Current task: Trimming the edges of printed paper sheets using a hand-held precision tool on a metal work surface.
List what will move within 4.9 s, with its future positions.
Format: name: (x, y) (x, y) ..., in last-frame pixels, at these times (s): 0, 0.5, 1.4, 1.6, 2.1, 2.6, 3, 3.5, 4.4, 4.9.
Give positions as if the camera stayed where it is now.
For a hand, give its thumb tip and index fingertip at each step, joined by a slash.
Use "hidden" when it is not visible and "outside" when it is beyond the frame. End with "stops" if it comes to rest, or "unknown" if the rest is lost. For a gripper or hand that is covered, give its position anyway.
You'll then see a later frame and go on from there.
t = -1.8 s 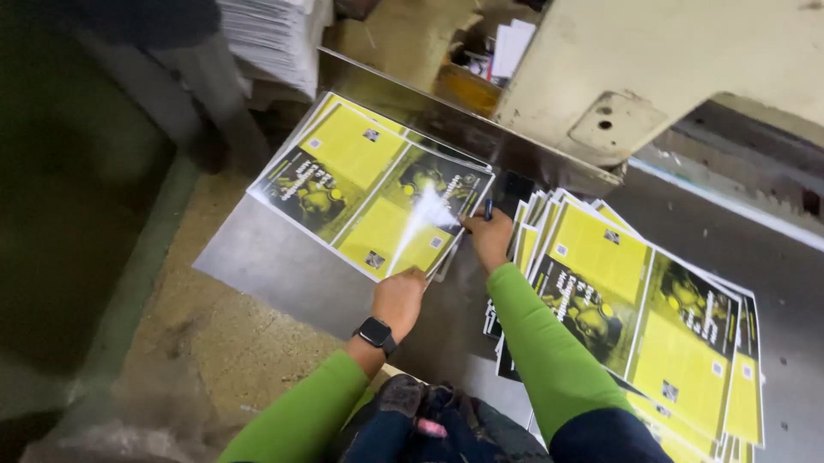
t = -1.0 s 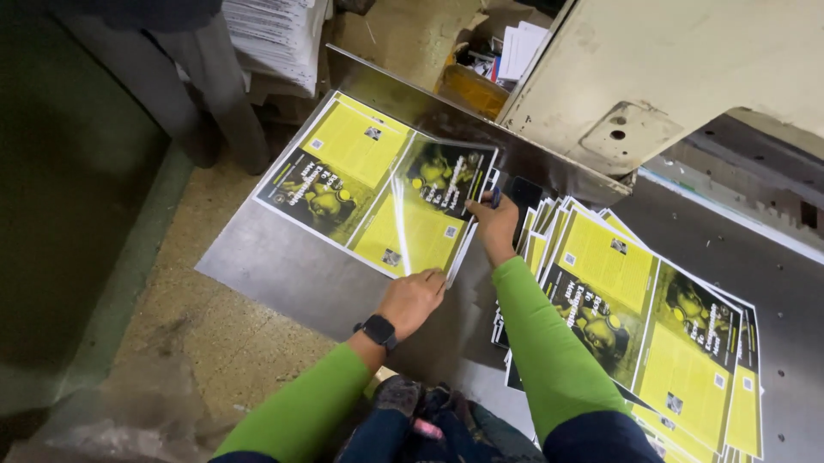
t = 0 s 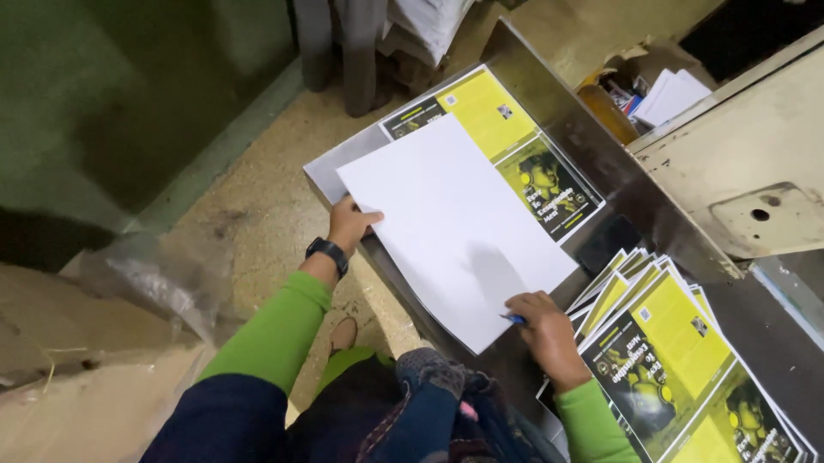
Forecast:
blue craft knife: (515, 319) (501, 287) (355, 173) (353, 172) (353, 172) (361, 187) (376, 212) (406, 248) (458, 321) (478, 349)
yellow and black printed sheet: (453, 229) (454, 220) (460, 205) stops
left hand: (384, 214)/(367, 197) (313, 177)/(310, 167) (365, 164)/(364, 143) (364, 164)/(364, 143) (365, 167)/(367, 148) (360, 164)/(362, 142) (355, 163)/(375, 165) (390, 194)/(386, 178) (384, 183)/(405, 160) unknown
right hand: (520, 324)/(509, 312) (500, 302)/(489, 276) (358, 185)/(353, 166) (358, 183)/(353, 165) (354, 179)/(349, 165) (360, 192)/(357, 184) (376, 216)/(373, 207) (402, 251)/(398, 240) (454, 323)/(450, 309) (471, 356)/(467, 341)

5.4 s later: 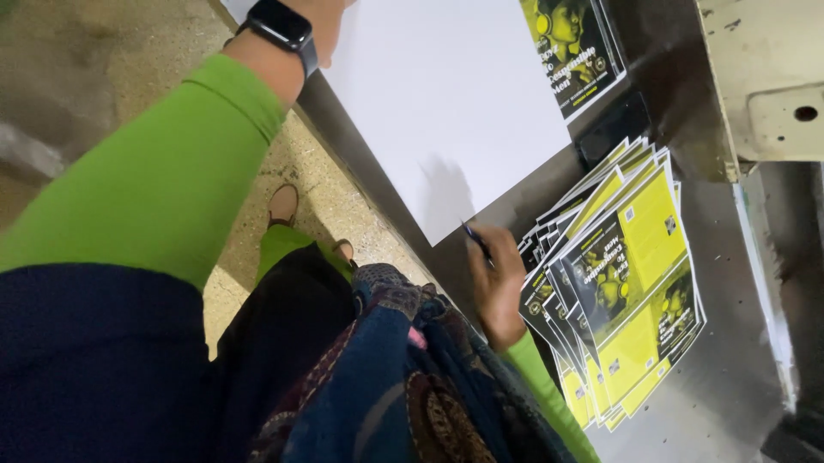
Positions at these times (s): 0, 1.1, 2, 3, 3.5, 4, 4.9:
blue craft knife: (478, 242) (468, 260) (468, 271) (431, 284) (461, 281) (521, 271) hidden
yellow and black printed sheet: (443, 77) (407, 82) (444, 99) (437, 116) (446, 136) (474, 108) (600, 145)
left hand: (318, 64)/(341, 0) (440, 242)/(428, 244) (367, 163)/(369, 182) (354, 134)/(344, 135) outside (6, 62)/outside (498, 107)/(472, 116)
right hand: (467, 243)/(468, 228) (438, 255)/(445, 254) (468, 260)/(451, 254) (415, 277)/(416, 267) (460, 282)/(440, 273) (490, 256)/(497, 251) (648, 287)/(664, 286)

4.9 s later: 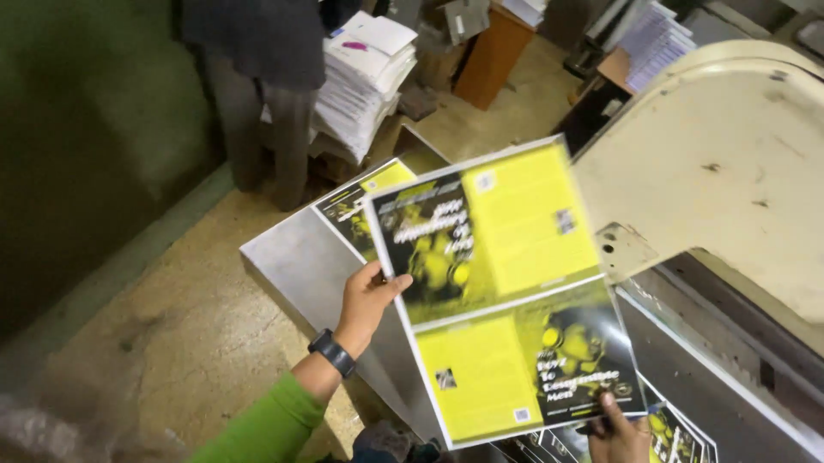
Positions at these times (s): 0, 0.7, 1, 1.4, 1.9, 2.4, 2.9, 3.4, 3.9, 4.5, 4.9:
blue craft knife: hidden (617, 440) (606, 411) (586, 364) (526, 354) (382, 304) (322, 284) (308, 269) (322, 285) (356, 330) (388, 369)
yellow and black printed sheet: (502, 296) (508, 336) (495, 316) (448, 190) (384, 273) (389, 281) (387, 274) stops
left hand: (408, 276)/(398, 285) (465, 311)/(467, 289) (441, 283)/(440, 263) (388, 202)/(395, 181) (387, 311)/(391, 326) (373, 353)/(378, 343) (289, 259)/(301, 250) (298, 257)/(300, 254) (314, 268)/(310, 246) (335, 288)/(308, 238) (332, 291)/(305, 236)
right hand: (605, 398)/(616, 393) (580, 432)/(595, 428) (571, 410)/(583, 394) (558, 365)/(562, 349) (525, 350)/(521, 330) (383, 313)/(386, 302) (327, 293)/(323, 279) (313, 277)/(306, 266) (325, 291)/(319, 284) (357, 334)/(354, 329) (388, 373)/(384, 366)

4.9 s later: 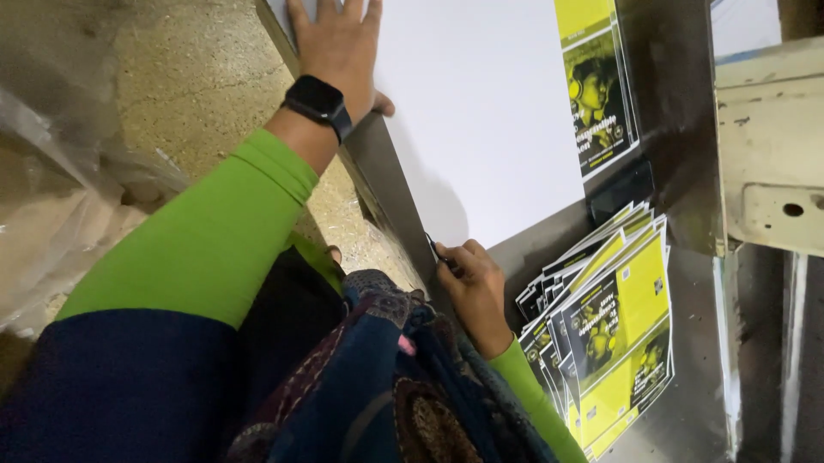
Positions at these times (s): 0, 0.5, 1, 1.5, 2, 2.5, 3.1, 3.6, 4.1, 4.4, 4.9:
blue craft knife: (442, 256) (460, 300) (476, 272) (442, 289) (444, 301) (434, 295) (446, 320) (435, 326) (468, 325) (490, 324) (672, 346)
yellow and black printed sheet: (474, 103) (474, 103) (474, 103) (454, 118) (485, 135) (473, 146) (471, 148) (474, 162) (460, 181) (482, 155) (555, 163)
left hand: (395, 113)/outside (388, 106)/(353, 39) unknown
right hand: (440, 262)/(437, 250) (452, 304)/(454, 292) (470, 279)/(474, 256) (448, 307)/(448, 271) (446, 320)/(446, 280) (423, 304)/(433, 284) (432, 299)/(430, 306) (420, 313)/(424, 322) (432, 348)/(427, 334) (465, 311)/(473, 310) (645, 322)/(658, 332)

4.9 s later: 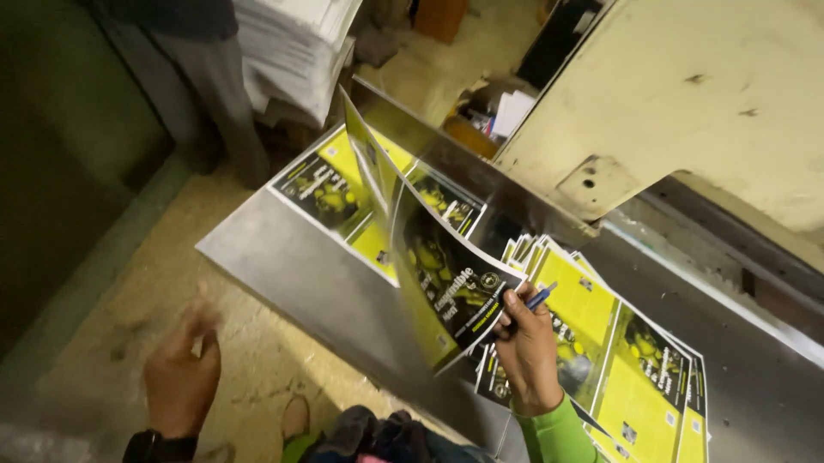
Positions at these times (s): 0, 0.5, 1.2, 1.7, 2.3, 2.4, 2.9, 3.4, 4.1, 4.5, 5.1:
blue craft knife: (537, 300) (623, 311) outside outside outside outside outside hidden hidden (605, 315) (511, 258)
yellow and black printed sheet: (418, 244) (458, 276) (644, 308) (695, 343) (627, 339) (601, 338) (640, 348) (694, 384) (595, 380) (593, 326) (593, 326)
yellow and black printed sheet: (354, 206) (354, 206) (354, 206) (354, 206) (354, 206) (354, 206) (354, 206) (354, 206) (354, 206) (426, 182) (405, 207)
left hand: (215, 343)/(208, 295) (348, 331)/(342, 297) (488, 258)/(489, 243) (552, 270)/(562, 259) (525, 278)/(549, 266) (501, 289)/(520, 278) (548, 356)/(589, 333) (707, 232)/(775, 224) (414, 299)/(418, 252) (413, 263)/(416, 255) (348, 329)/(357, 319)
right hand: (508, 295)/(522, 297) (590, 303)/(606, 308) outside outside outside outside/(709, 457) (792, 461)/(810, 455) outside (684, 383)/(705, 397) (581, 298)/(581, 300) (481, 256)/(488, 253)

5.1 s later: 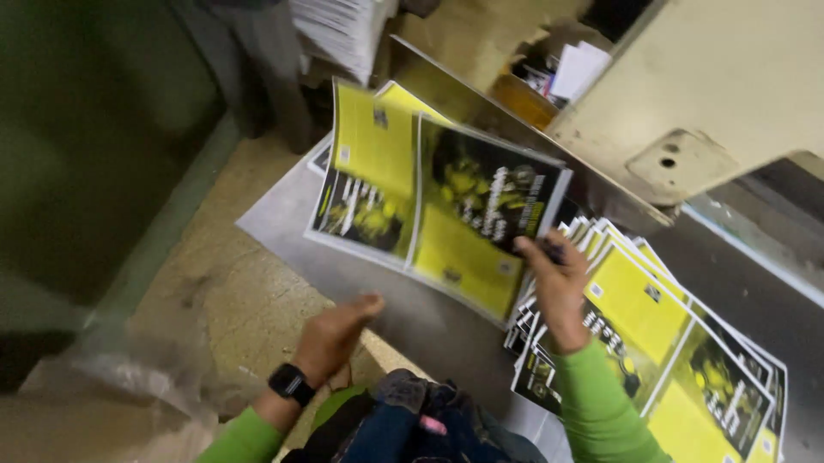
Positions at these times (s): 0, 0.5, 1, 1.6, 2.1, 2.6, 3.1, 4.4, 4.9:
blue craft knife: (555, 252) (447, 302) (457, 293) (286, 235) (272, 235) (281, 243) (310, 265) (419, 331) (448, 347)
yellow and black printed sheet: (431, 199) (373, 223) (387, 236) (395, 224) stops
left hand: (370, 318)/(380, 309) (232, 278)/(235, 266) (267, 228)/(248, 199) (284, 214)/(278, 197) (280, 221)/(283, 202) (277, 223)/(271, 204) (278, 220)/(287, 218) (304, 239)/(326, 203) unknown
right hand: (519, 248)/(529, 244) (435, 300)/(424, 288) (469, 304)/(437, 285) (293, 245)/(289, 231) (274, 243)/(263, 230) (280, 250)/(275, 242) (307, 268)/(304, 263) (416, 333)/(410, 328) (443, 353)/(440, 347)

